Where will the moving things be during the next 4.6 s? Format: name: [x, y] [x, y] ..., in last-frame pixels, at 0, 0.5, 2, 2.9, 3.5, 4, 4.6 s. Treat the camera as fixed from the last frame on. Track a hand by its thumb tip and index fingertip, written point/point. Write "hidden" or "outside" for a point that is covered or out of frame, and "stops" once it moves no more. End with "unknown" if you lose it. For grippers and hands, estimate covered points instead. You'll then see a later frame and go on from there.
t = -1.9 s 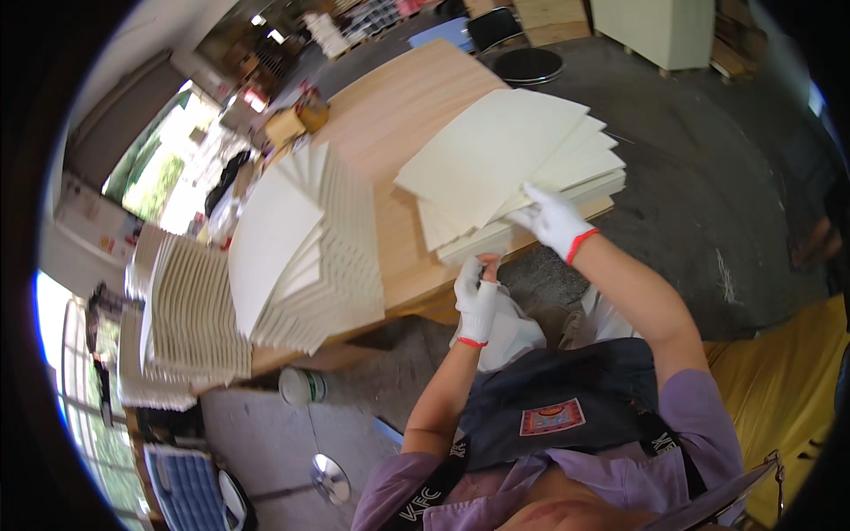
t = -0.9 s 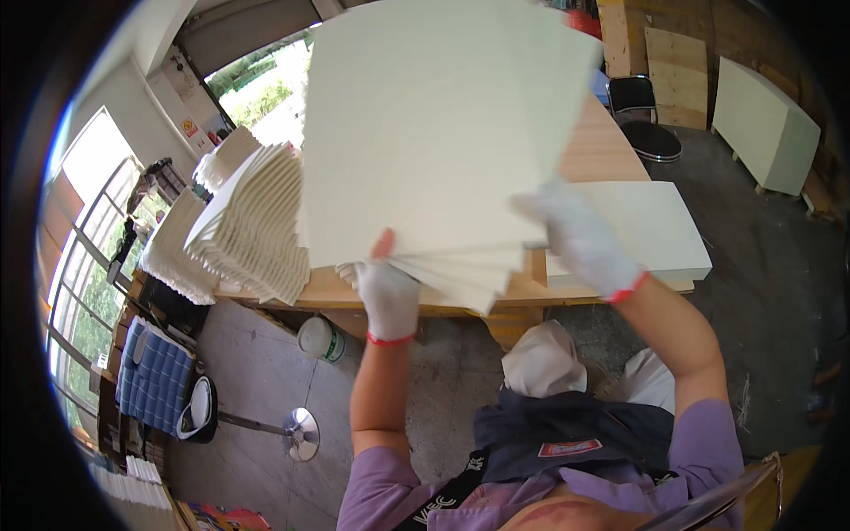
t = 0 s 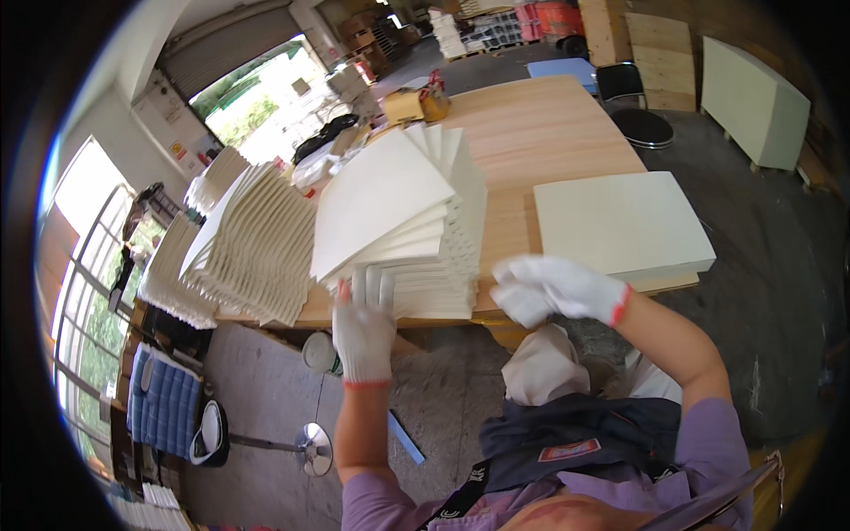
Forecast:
left hand: [342, 286]/[352, 269] [652, 258]/[663, 239] [675, 250]/[681, 234] [676, 253]/[679, 236] [677, 249]/[681, 235] [678, 256]/[680, 238] [675, 247]/[686, 230]
right hand: [515, 266]/[498, 275] [716, 244]/[715, 257] [699, 227]/[695, 233] [701, 229]/[696, 237] [702, 229]/[698, 241] [703, 230]/[698, 240] [694, 251]/[705, 253]

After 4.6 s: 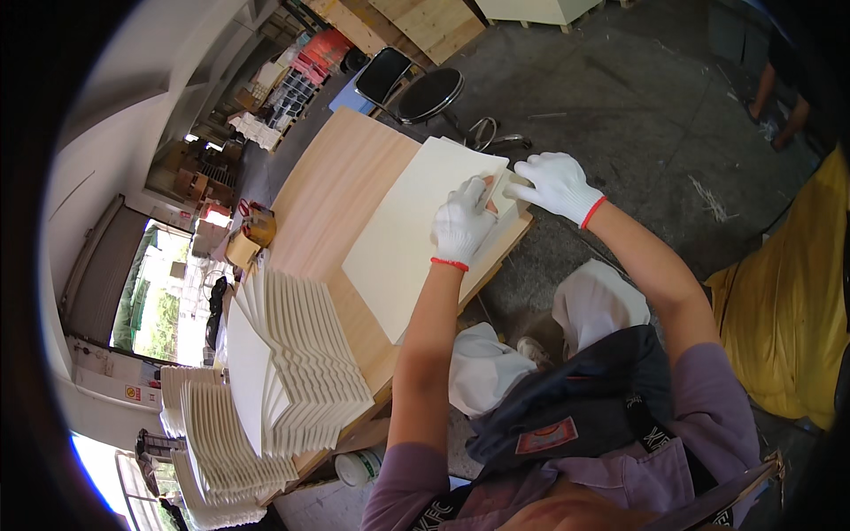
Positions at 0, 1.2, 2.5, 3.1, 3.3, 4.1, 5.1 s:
right hand: [510, 192]/[528, 179] [500, 167]/[511, 175] [500, 169]/[513, 176] [501, 167]/[513, 177] [503, 167]/[515, 178] [512, 192]/[529, 181] [504, 168]/[508, 175]

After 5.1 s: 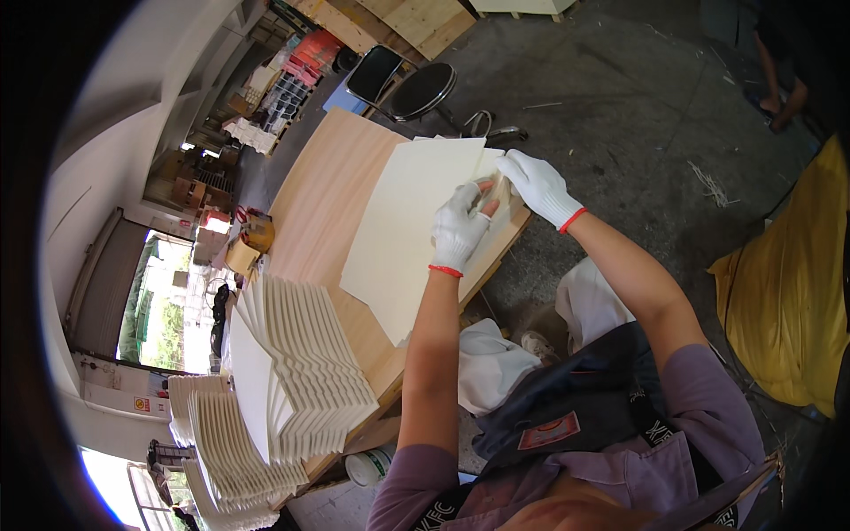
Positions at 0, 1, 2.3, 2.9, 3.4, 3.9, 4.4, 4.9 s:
right hand: [501, 162]/[505, 168] [499, 164]/[507, 169] [502, 162]/[512, 171] [506, 189]/[521, 174] [500, 163]/[497, 163] stops

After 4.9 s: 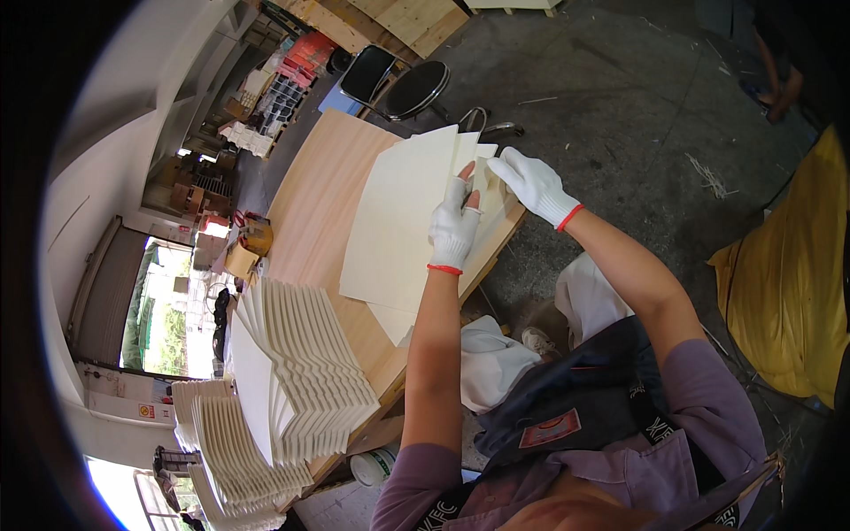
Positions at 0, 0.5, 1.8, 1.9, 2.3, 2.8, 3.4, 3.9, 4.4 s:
bundle of cream paper sheets: [404, 222] [402, 223] [409, 230] [407, 228] [425, 242] [367, 318] [241, 395] [238, 401] [251, 374]
left hand: [483, 199]/[472, 171] [489, 203]/[484, 183] [469, 305]/[469, 299] [464, 313]/[464, 303] [399, 339]/[430, 311] [394, 395]/[381, 377] [268, 411]/[263, 407] [263, 434]/[262, 421] [475, 306]/[456, 275]
right hand: [491, 164]/[501, 166] [493, 162]/[501, 168] [441, 231]/[438, 231] [440, 234]/[436, 233] [483, 231]/[476, 223] [484, 287]/[471, 274] [252, 364]/[261, 364] [270, 365]/[274, 367] [537, 179]/[537, 182]

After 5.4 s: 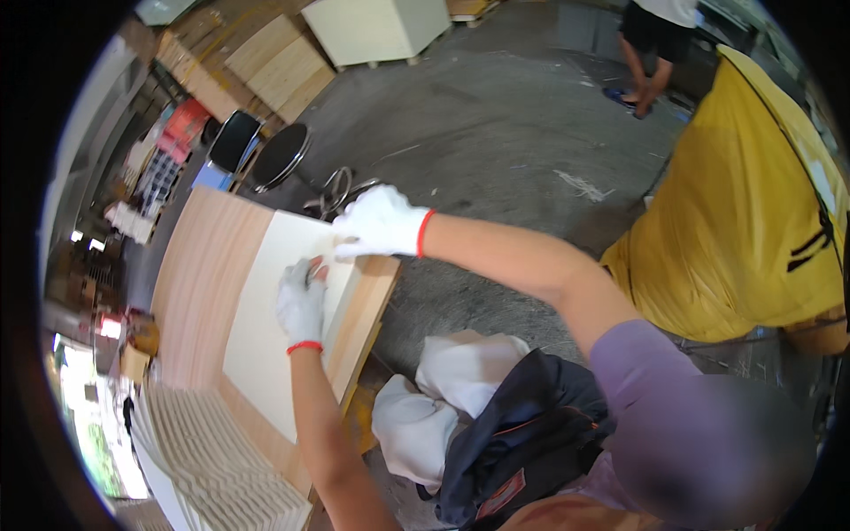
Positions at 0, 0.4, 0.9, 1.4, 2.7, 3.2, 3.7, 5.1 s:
left hand: [323, 270]/[318, 258] [329, 268]/[332, 248] [342, 267]/[330, 248] [343, 272]/[333, 251] [340, 272]/[330, 247] [344, 274]/[334, 256] [334, 267]/[326, 242] [345, 270]/[334, 249]
right hand: [342, 255]/[356, 231] [325, 226]/[349, 230] [334, 218]/[346, 226] [334, 221]/[350, 225] [331, 223]/[350, 227] [334, 223]/[349, 229] [351, 251]/[369, 231] [339, 224]/[345, 226]

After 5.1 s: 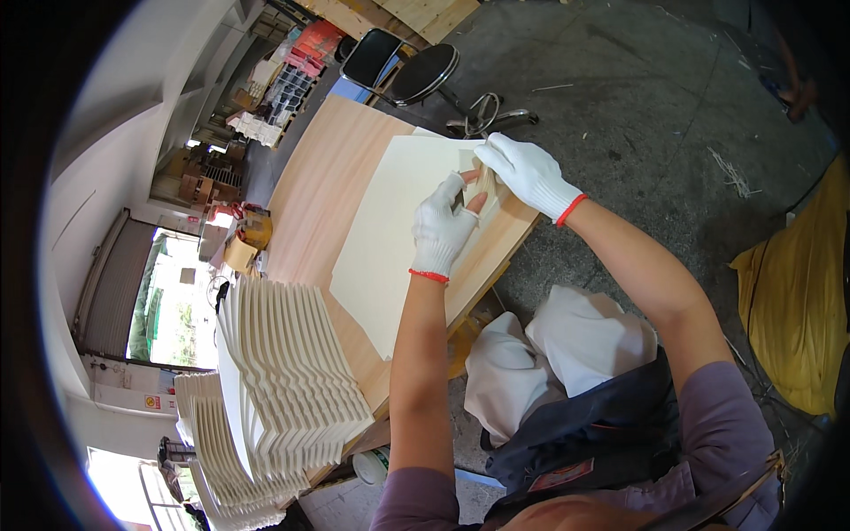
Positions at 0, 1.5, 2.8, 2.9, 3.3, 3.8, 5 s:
right hand: [482, 152]/[488, 155] [490, 146]/[507, 154] [483, 157]/[485, 157] [483, 156]/[486, 155] [486, 155]/[489, 155] [486, 155]/[490, 155] [497, 179]/[514, 169]

